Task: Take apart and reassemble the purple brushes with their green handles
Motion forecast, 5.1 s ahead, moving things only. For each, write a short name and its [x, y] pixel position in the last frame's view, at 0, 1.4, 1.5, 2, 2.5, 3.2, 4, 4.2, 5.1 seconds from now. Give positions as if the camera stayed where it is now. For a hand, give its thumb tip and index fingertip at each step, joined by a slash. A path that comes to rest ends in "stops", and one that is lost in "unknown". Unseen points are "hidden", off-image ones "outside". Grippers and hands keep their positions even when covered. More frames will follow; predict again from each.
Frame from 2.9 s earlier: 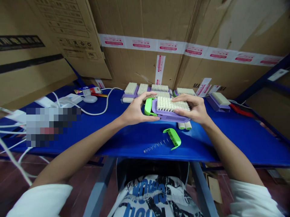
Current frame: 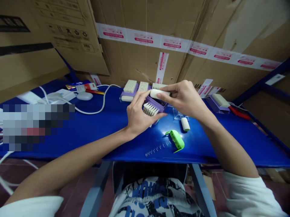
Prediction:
purple brush with white bristles: [153, 108] [150, 112] [150, 112] [147, 113] [153, 110] [156, 109] [155, 110] [166, 99] [209, 100]
green handle with spring: hidden hidden hidden hidden [164, 118] hidden hidden [153, 103] hidden
small white roller: [159, 94] [154, 94] [155, 95] [153, 96] [157, 94] [158, 94] [158, 94] [179, 81] [212, 110]
clear plastic cover: [178, 114] [178, 114] [178, 114] [178, 114] [178, 114] [179, 93] [159, 93] [180, 80] [212, 111]
left hand: [170, 113]/[154, 93] [157, 99]/[162, 85] [160, 99]/[163, 93] [159, 100]/[160, 100] [160, 101]/[158, 89] [158, 103]/[151, 88] [156, 103]/[151, 88] [145, 84]/[143, 83] [138, 100]/[127, 84]
right hand: [157, 95]/[156, 97] [151, 103]/[150, 88] [151, 103]/[155, 89] [151, 103]/[158, 96] [169, 98]/[167, 95] [176, 97]/[173, 85] [158, 103]/[149, 88] [175, 91]/[174, 73] unknown

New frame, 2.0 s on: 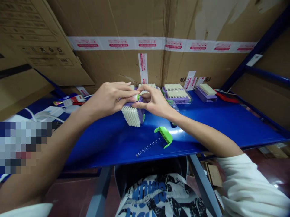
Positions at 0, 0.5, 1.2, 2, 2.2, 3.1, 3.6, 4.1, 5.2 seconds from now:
purple brush with white bristles: [134, 115] [140, 111] [142, 110] [142, 111] [149, 98] [193, 92] stops
purple brush with white bristles: [206, 93] [206, 93] [206, 93] [206, 93] [206, 93] [206, 92] [207, 92] [218, 89] [172, 86]
green handle with spring: hidden [149, 117] hidden hidden [135, 104] hidden hidden hidden hidden
green handle with spring: [165, 136] [165, 136] [165, 136] [165, 136] [165, 136] [165, 136] [165, 136] [166, 137] [122, 97]
small white roller: [134, 98] [138, 95] [140, 95] [141, 95] [156, 80] [197, 101] stops
clear plastic cover: [166, 110] [166, 110] [160, 90] [139, 94] [156, 78] [198, 102] stops
left hand: [138, 101]/[141, 100] [140, 102]/[139, 90] [140, 104]/[132, 90] [137, 104]/[134, 90] [124, 88]/[125, 86] [127, 104]/[114, 90] [125, 109]/[114, 88] [159, 137]/[167, 137] [131, 106]/[130, 93]
right hand: [132, 105]/[139, 97] [151, 97]/[150, 94] [158, 95]/[154, 84] [139, 103]/[128, 91] [153, 90]/[150, 72] unknown

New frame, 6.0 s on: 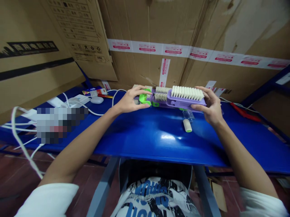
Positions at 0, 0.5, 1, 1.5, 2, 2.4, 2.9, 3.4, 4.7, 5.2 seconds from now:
purple brush with white bristles: [186, 98] [174, 107] [172, 108] [167, 112] [160, 111] [161, 112] [163, 115] [157, 113] [157, 109] [157, 110]
green handle with spring: [145, 98] [152, 107] [151, 109] [155, 117] [159, 126] [160, 128] hidden hidden hidden hidden
small white roller: [187, 125] [187, 125] [187, 125] [187, 125] [187, 125] [185, 116] [167, 101] [158, 101] [155, 98] [155, 100]
left hand: [150, 107]/[152, 95] [158, 120]/[163, 95] [162, 119]/[161, 95] [163, 128]/[162, 97] [164, 120]/[167, 97] [165, 123]/[167, 101] [168, 125]/[163, 98] [164, 119]/[156, 97] [168, 117]/[157, 95] [169, 117]/[158, 94]
right hand: [189, 106]/[195, 89] [178, 118]/[181, 96] [175, 119]/[180, 96] [172, 121]/[172, 100] [182, 113]/[189, 119] [182, 119]/[183, 115] [167, 103]/[169, 101] [162, 100]/[162, 101] [160, 98]/[164, 95] [159, 100]/[163, 97]

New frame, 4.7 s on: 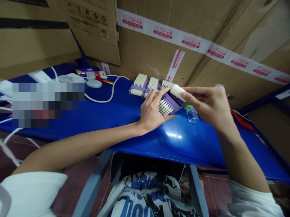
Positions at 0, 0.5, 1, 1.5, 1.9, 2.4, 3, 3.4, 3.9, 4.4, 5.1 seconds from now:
purple brush with white bristles: [168, 105] [167, 106] [165, 106] [166, 106] [165, 105] [164, 113] [162, 112] [166, 108] [171, 110] [171, 111] [173, 112]
small white roller: [178, 92] [177, 96] [179, 95] [173, 96] [177, 93] [180, 95] [177, 97] [177, 92] [180, 94] [178, 95] [182, 96]
clear plastic cover: [193, 115] [193, 115] [193, 115] [193, 115] hidden hidden hidden hidden [198, 102] [179, 92] [181, 95]
left hand: [175, 115]/[169, 89] [176, 115]/[170, 89] [174, 112]/[165, 89] [176, 113]/[167, 88] [177, 113]/[166, 81] [173, 100]/[177, 90] [174, 97]/[177, 91] [168, 108]/[170, 87] [170, 121]/[172, 94] [172, 123]/[173, 97] [171, 123]/[172, 99]
right hand: [177, 93]/[178, 91] [174, 95]/[176, 92] [175, 92]/[173, 88] [173, 94]/[174, 91] [168, 99]/[169, 88] [165, 104]/[170, 94] [166, 101]/[169, 95] [186, 97]/[178, 100] [196, 108]/[195, 101] [183, 99]/[174, 93] [175, 105]/[174, 95]

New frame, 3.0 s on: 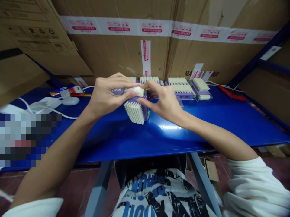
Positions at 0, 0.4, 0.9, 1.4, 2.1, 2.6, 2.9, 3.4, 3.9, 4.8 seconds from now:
purple brush with white bristles: [137, 111] [141, 106] [144, 106] [143, 107] [143, 109] [248, 58] [227, 75] [213, 87] [209, 87] [209, 87]
small white roller: [135, 92] [139, 87] [144, 89] [143, 90] [145, 90] [257, 81] [233, 90] [217, 97] [213, 97] [213, 98]
clear plastic cover: hidden hidden [174, 90] [138, 86] [144, 89] [252, 84] [233, 91] [217, 98] [213, 98] [214, 99]
left hand: [140, 93]/[142, 85] [141, 105]/[141, 83] [149, 117]/[148, 89] [152, 119]/[150, 92] [152, 119]/[151, 94] [112, 84]/[102, 75] [114, 86]/[106, 82] [114, 85]/[112, 83] [109, 85]/[108, 85] [106, 83]/[102, 77]
right hand: [136, 98]/[138, 92] [147, 89]/[144, 94] [176, 96]/[175, 88] [149, 92]/[141, 88] [146, 101]/[144, 90] [243, 60]/[247, 70] unknown

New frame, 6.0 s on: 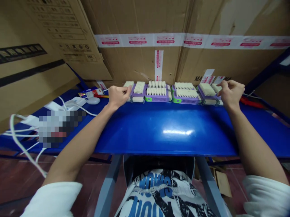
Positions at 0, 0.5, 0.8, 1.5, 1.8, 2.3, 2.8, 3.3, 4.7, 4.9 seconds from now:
purple brush with white bristles: [129, 88] [129, 88] [126, 90] [125, 91] [118, 84] [164, 114] [166, 112] [163, 111] [159, 114] [160, 113]
left hand: [131, 86]/[125, 97] [129, 91]/[129, 88] [129, 93]/[126, 86] [130, 93]/[120, 84] [123, 89]/[110, 79] [159, 124]/[161, 104] [153, 118]/[159, 102] [153, 121]/[155, 107] [156, 124]/[155, 108] [159, 124]/[155, 109]
right hand: [221, 83]/[215, 86] [218, 85]/[213, 87] [217, 85]/[212, 87] [212, 88]/[208, 90] [212, 86]/[208, 89] [166, 123]/[161, 102] [168, 123]/[165, 101] [172, 120]/[165, 104] [164, 123]/[163, 108] [166, 122]/[164, 107]

